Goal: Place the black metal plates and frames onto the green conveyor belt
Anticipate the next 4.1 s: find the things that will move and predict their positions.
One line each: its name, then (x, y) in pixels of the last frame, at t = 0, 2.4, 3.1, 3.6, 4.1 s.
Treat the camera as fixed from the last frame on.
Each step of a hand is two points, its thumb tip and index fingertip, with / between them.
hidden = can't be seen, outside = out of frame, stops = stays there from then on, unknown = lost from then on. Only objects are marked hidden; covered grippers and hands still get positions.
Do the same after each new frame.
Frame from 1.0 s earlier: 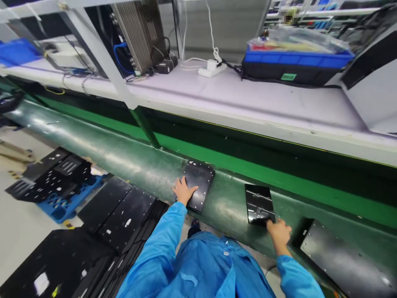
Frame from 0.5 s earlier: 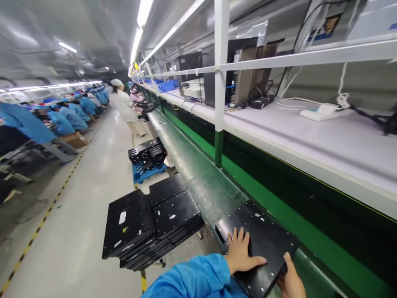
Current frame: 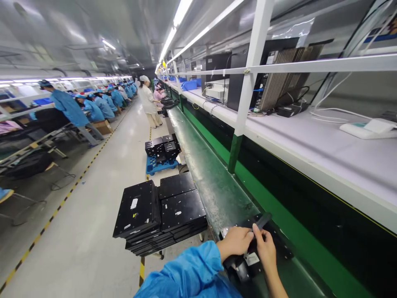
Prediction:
stack of black metal plates: (257, 246) (246, 253) stops
left hand: (252, 235)/(254, 240) outside outside outside outside

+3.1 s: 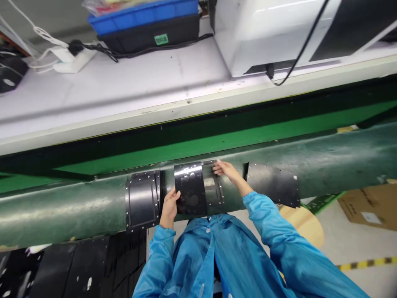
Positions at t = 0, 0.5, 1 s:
glossy black sheet: (190, 189) (208, 205) (207, 185)
black slotted metal frame: (213, 185) (198, 170) (198, 170)
left hand: (181, 193)/(181, 186) (203, 194)/(209, 189) (199, 196)/(196, 199)
right hand: (216, 162)/(214, 166) (215, 196)/(218, 195) (218, 189)/(219, 194)

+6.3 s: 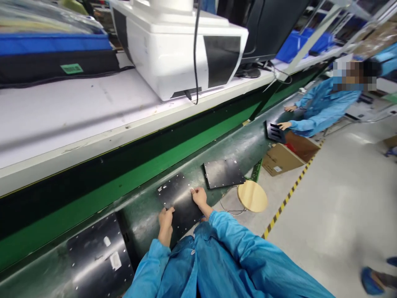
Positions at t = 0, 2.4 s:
black metal plates with screws: (180, 203) (220, 161)
left hand: (177, 207)/(175, 207) (218, 173)/(213, 172)

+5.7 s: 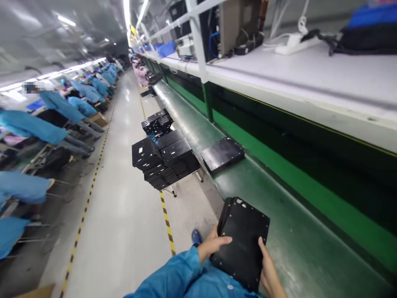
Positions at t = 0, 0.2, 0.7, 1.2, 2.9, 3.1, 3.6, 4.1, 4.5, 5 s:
black metal plates with screws: (242, 240) (199, 221) (109, 209) (90, 181) (156, 128) (157, 128) (158, 127) (159, 127) stops
left hand: (230, 242)/(226, 228) (184, 227)/(186, 217) (98, 214)/(107, 215) (80, 182)/(89, 186) (153, 127)/(154, 130) (154, 127)/(155, 130) stops
right hand: (253, 234)/(244, 230) (213, 208)/(210, 210) (107, 194)/(116, 194) (90, 171)/(98, 173) (156, 127)/(160, 128) (157, 127)/(161, 128) (160, 126)/(162, 129) (161, 126)/(164, 129) stops

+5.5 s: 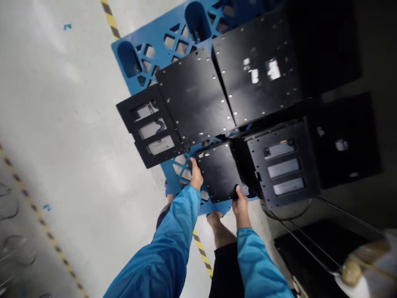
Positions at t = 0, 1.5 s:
right hand: (238, 187)/(239, 184) outside

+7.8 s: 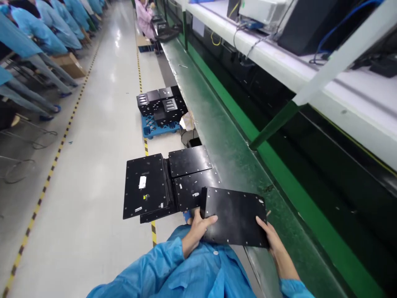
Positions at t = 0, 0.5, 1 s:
stack of black metal plates: (235, 217) (207, 184) (208, 185)
left hand: (214, 217)/(207, 211) (191, 191)/(187, 189) (192, 196)/(180, 191)
right hand: (254, 218)/(251, 217) (223, 179)/(224, 182) (225, 182)/(224, 184)

